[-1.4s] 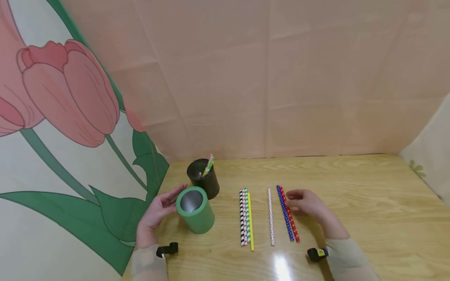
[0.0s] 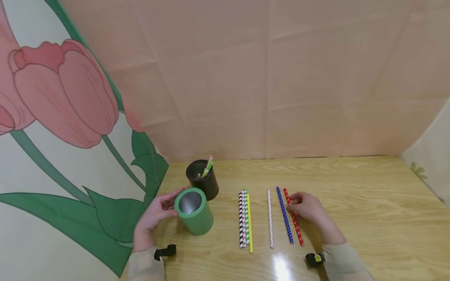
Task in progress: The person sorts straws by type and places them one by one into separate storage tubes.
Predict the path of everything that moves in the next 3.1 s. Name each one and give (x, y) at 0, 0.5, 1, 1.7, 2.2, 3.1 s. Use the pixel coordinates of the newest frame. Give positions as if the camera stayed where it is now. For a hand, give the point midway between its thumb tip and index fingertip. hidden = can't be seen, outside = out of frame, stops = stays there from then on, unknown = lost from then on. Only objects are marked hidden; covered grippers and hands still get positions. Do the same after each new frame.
red patterned straw: (294, 217) (295, 219) (300, 216) (301, 214) (301, 209) (268, 194)
right hand: (297, 204) (300, 205) (304, 202) (306, 200) (307, 196) (283, 184)

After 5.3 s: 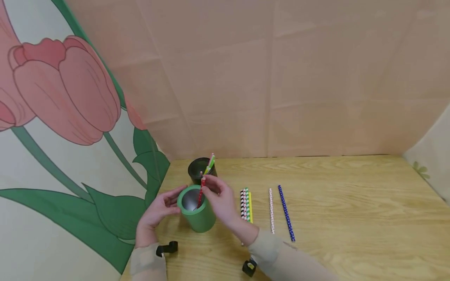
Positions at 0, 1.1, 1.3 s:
right hand: (211, 182) (241, 179) (254, 179)

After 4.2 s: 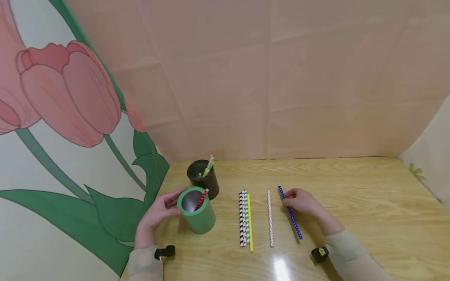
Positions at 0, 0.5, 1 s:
blue polka-dot straw: (290, 212) (286, 208) (273, 196)
right hand: (293, 201) (291, 195) (282, 181)

